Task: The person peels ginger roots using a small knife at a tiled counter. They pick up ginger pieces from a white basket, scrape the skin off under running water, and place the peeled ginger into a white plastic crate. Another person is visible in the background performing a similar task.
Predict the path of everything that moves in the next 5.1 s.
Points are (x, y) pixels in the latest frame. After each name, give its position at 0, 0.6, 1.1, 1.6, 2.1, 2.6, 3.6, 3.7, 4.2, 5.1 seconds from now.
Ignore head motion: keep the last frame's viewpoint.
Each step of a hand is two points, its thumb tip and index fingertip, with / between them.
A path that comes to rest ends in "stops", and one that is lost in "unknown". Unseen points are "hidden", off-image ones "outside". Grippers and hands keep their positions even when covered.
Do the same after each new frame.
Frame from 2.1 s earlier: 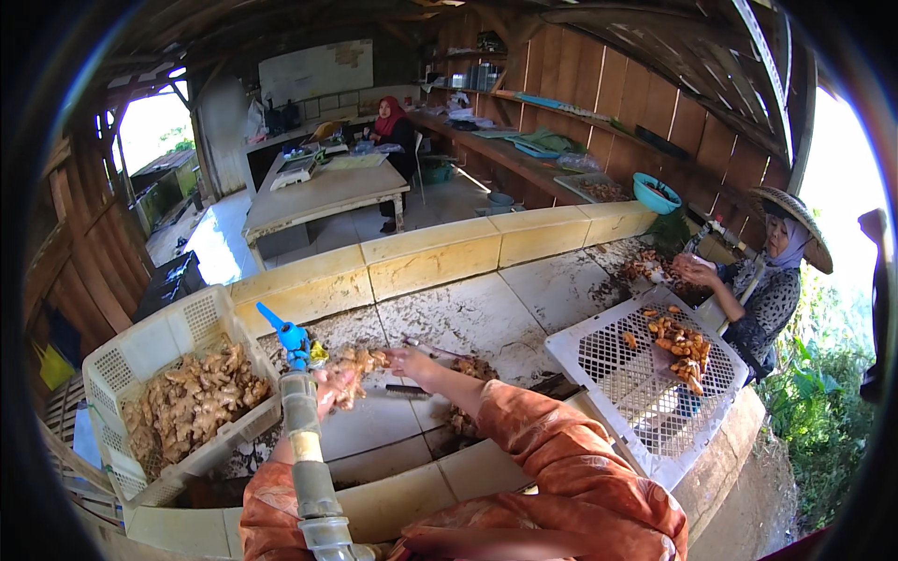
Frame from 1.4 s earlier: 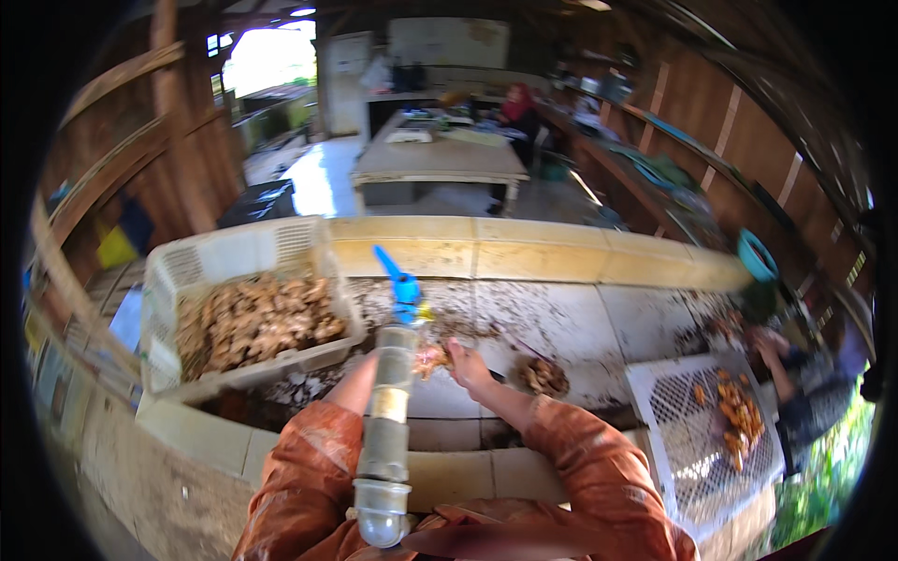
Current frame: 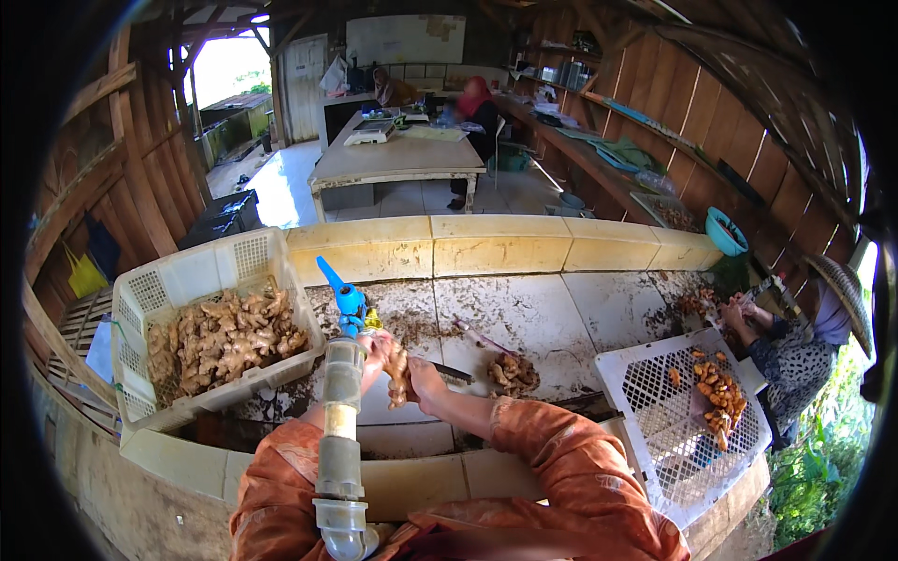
knobby ginger root: (396, 373) (406, 357) (377, 382) (378, 380) (381, 380) (390, 360) (392, 356) (392, 365) (397, 376) (382, 374)
black scrub brush: (452, 373) (452, 373) (452, 373) (452, 373) (452, 373) (439, 367) (403, 373) (402, 363) (429, 331) (405, 361)
left hand: (387, 342)/(386, 341) (387, 353)/(383, 348) (380, 345)/(381, 345) (388, 393)/(388, 394) (405, 383)/(410, 394) (402, 358)/(411, 357) (381, 335)/(404, 346) (388, 337)/(408, 350) (408, 377)/(410, 366) (373, 333)/(395, 347)
right hand: (407, 357)/(394, 366) (411, 344)/(398, 351) (386, 360)/(390, 370) (375, 362)/(378, 349) (381, 350)/(383, 350) (437, 368)/(434, 356) (407, 392)/(404, 361) (413, 380)/(412, 350) (429, 350)/(421, 320) (414, 376)/(398, 346)

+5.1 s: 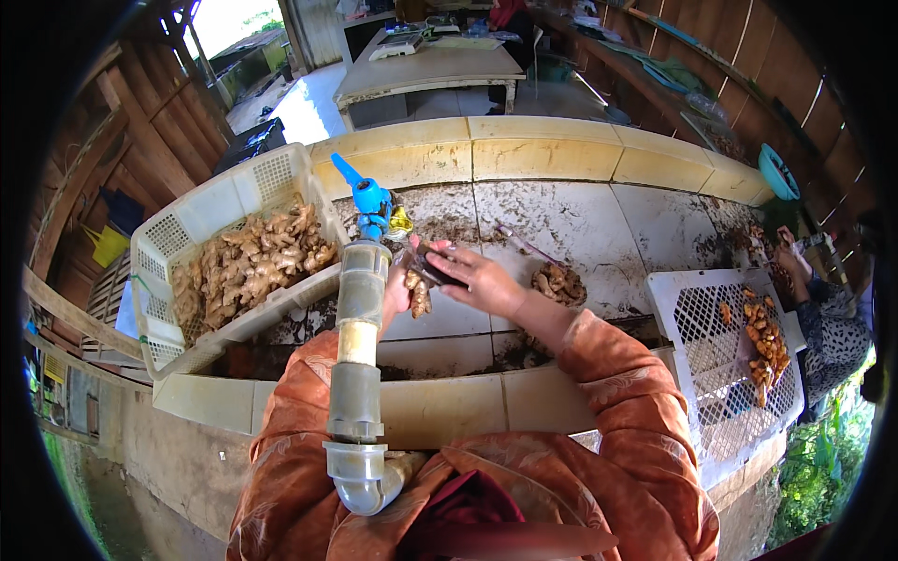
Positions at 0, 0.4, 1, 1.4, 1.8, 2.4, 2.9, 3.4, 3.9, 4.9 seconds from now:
knobby ginger root: (418, 285) (431, 279) (429, 292) (444, 271) (438, 244) (441, 256) (445, 271) (446, 276) (444, 266) (448, 262)
black scrub brush: (439, 268) (450, 255) (485, 270) (487, 285) stops
purple toothbrush: (528, 245) (528, 245) (528, 245) (498, 241) (465, 237) (453, 237) (435, 262) (439, 244) (466, 242) (467, 232)
left hand: (407, 241)/(432, 255) (413, 235)/(435, 249) (444, 278)/(449, 266) (453, 262)/(445, 254) (410, 233)/(420, 230) (422, 232)/(437, 231) (430, 243)/(444, 255) (434, 247)/(444, 254) (416, 240)/(414, 234) (419, 254)/(416, 249)
right hand: (452, 286)/(434, 253) (448, 287)/(437, 249) (484, 288)/(482, 268) (525, 246)/(523, 235) (480, 254)/(477, 250) (467, 258)/(463, 249) (449, 272)/(448, 262) (453, 249)/(457, 245) (459, 275)/(460, 266) (458, 266)/(461, 259)

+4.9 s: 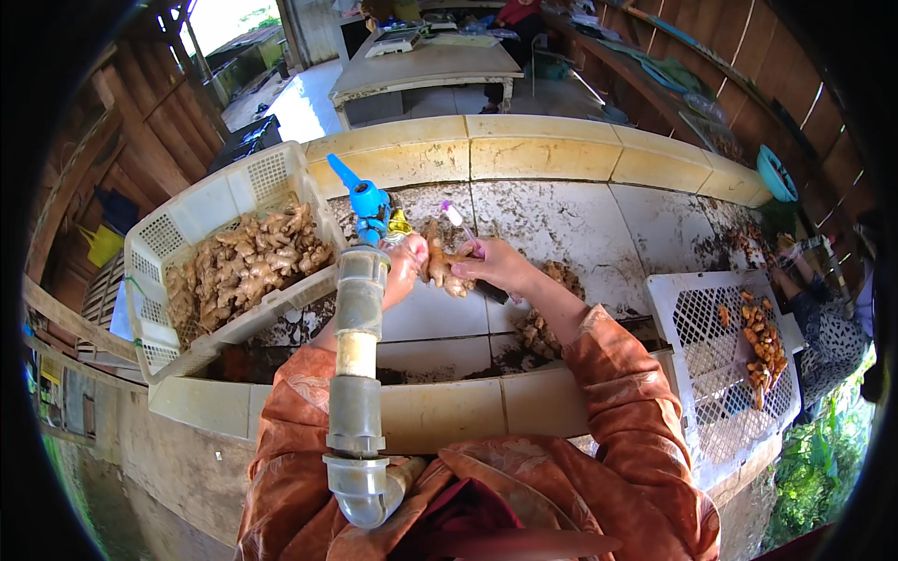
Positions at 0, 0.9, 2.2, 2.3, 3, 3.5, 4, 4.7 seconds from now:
knobby ginger root: (446, 264) (443, 257) (442, 247) (440, 245) (410, 273) (420, 262) (423, 279) (429, 276)
purple toothbrush: (466, 233) (469, 234) (478, 232) (479, 233) (421, 237) (457, 230) (450, 248) (439, 273)
left hand: (416, 255)/(413, 250) (407, 245)/(405, 251) (399, 250)/(399, 243) (398, 249)/(397, 244) (398, 251)/(406, 244) (404, 240)/(428, 238) (421, 240)/(437, 254) (421, 243)/(440, 257)
right hand: (456, 268)/(458, 261) (458, 264)/(460, 262) (462, 248)/(461, 249) (460, 248)/(460, 249) (408, 252)/(405, 266) (459, 252)/(466, 244) (446, 276)/(455, 272) (454, 270)/(467, 259)

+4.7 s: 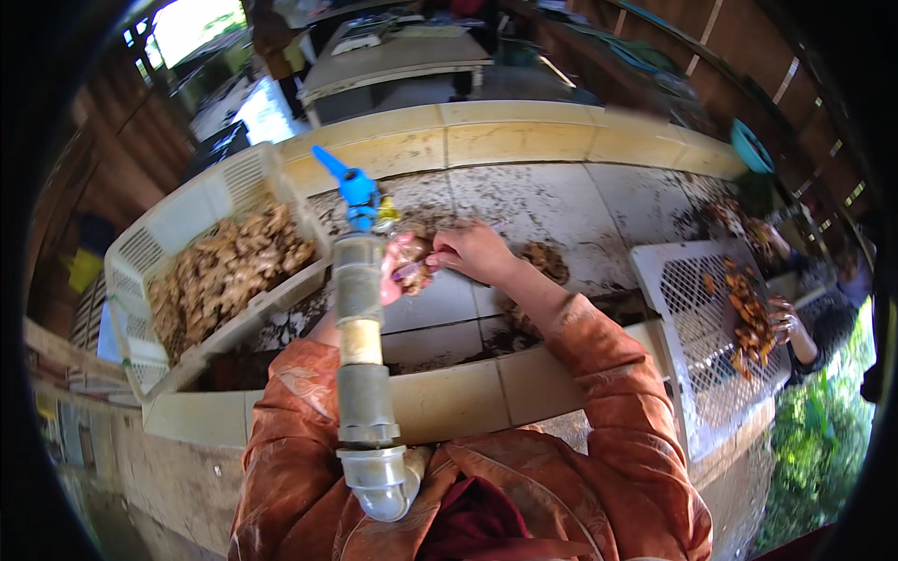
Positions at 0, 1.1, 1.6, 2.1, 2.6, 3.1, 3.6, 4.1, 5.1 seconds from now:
knobby ginger root: (414, 265) (403, 245) (404, 231) (410, 248) (400, 240) (418, 243) (410, 269) (407, 266) (401, 287)
purple toothbrush: (425, 261) (445, 234) (446, 237) (457, 209) (437, 227) (432, 207) (424, 257) (439, 225) (441, 238)
left hand: (404, 233)/(423, 245) (395, 233)/(404, 229) (392, 233)/(401, 225) (410, 250)/(397, 228) (408, 251)/(395, 235) (398, 236)/(404, 221) (385, 226)/(426, 234) (415, 256)/(421, 247) (402, 261)/(411, 240)
right hand: (439, 257)/(451, 245) (449, 242)/(461, 231) (458, 242)/(465, 231) (466, 215)/(468, 210) (459, 228)/(463, 226) (435, 224)/(424, 230) (448, 244)/(446, 240) (466, 229)/(462, 222) (458, 236)/(454, 230)

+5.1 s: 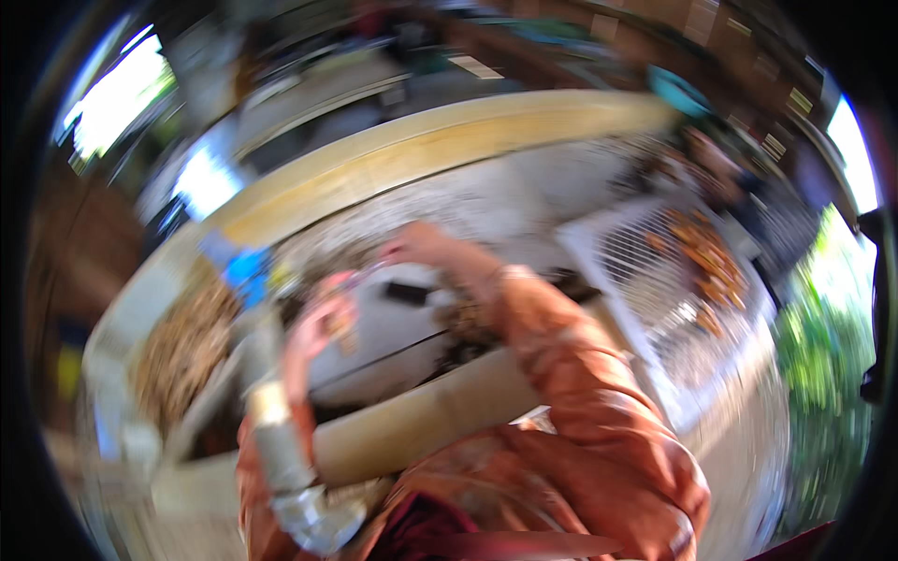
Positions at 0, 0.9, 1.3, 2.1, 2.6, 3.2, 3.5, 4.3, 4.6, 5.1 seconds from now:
knobby ginger root: (341, 325) (302, 275) (318, 283) (343, 274) (356, 303) (347, 312) (344, 315) (351, 310) (331, 285) (355, 293)
purple toothbrush: (370, 269) (323, 243) (329, 254) (349, 254) (380, 251) (358, 249) (360, 269) (375, 290) (351, 268) (359, 246)
left hand: (334, 301)/(342, 278) (284, 265)/(299, 255) (306, 269)/(316, 270) (332, 303)/(320, 274) (359, 310)/(351, 286) (355, 310)/(350, 297) (353, 313)/(347, 300) (348, 307)/(342, 300) (327, 293)/(322, 286) (333, 293)/(331, 287)
right hand: (386, 263)/(382, 258) (315, 267)/(327, 269) (322, 279)/(330, 281) (339, 277)/(350, 289) (371, 257)/(387, 243) (393, 240)/(380, 235) (394, 255)/(376, 261) (393, 271)/(390, 270) (380, 263)/(377, 258) (352, 268)/(352, 272)

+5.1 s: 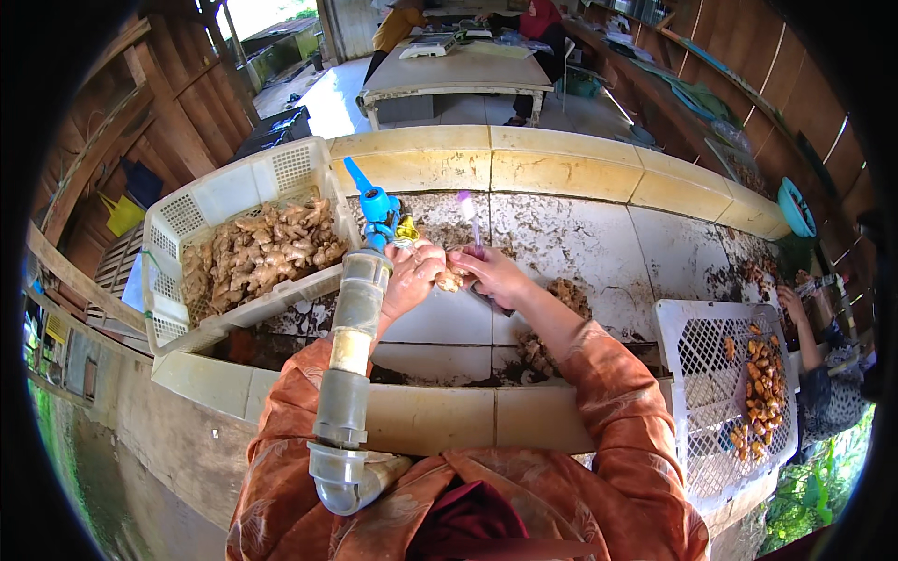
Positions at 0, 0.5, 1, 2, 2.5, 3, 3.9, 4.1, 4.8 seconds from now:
knobby ginger root: (449, 276) (420, 284) (450, 287) hidden hidden hidden hidden hidden hidden
purple toothbrush: (474, 236) (462, 258) (506, 237) (539, 263) stops
left hand: (427, 267)/(429, 261) (384, 249)/(404, 248) (448, 286)/(448, 259) (154, 236)/(150, 206) (266, 472)/(267, 462) (359, 487)/(361, 483) (387, 535)/(385, 531) (385, 537)/(384, 533) (380, 530)/(379, 526)
right hand: (459, 253)/(455, 256) (438, 289)/(433, 277) (512, 257)/(512, 248) (528, 217)/(520, 213) (529, 216)/(528, 214) (402, 539)/(387, 536) (425, 560)/(422, 556) (417, 560)/(414, 558) (404, 560)/(402, 558)

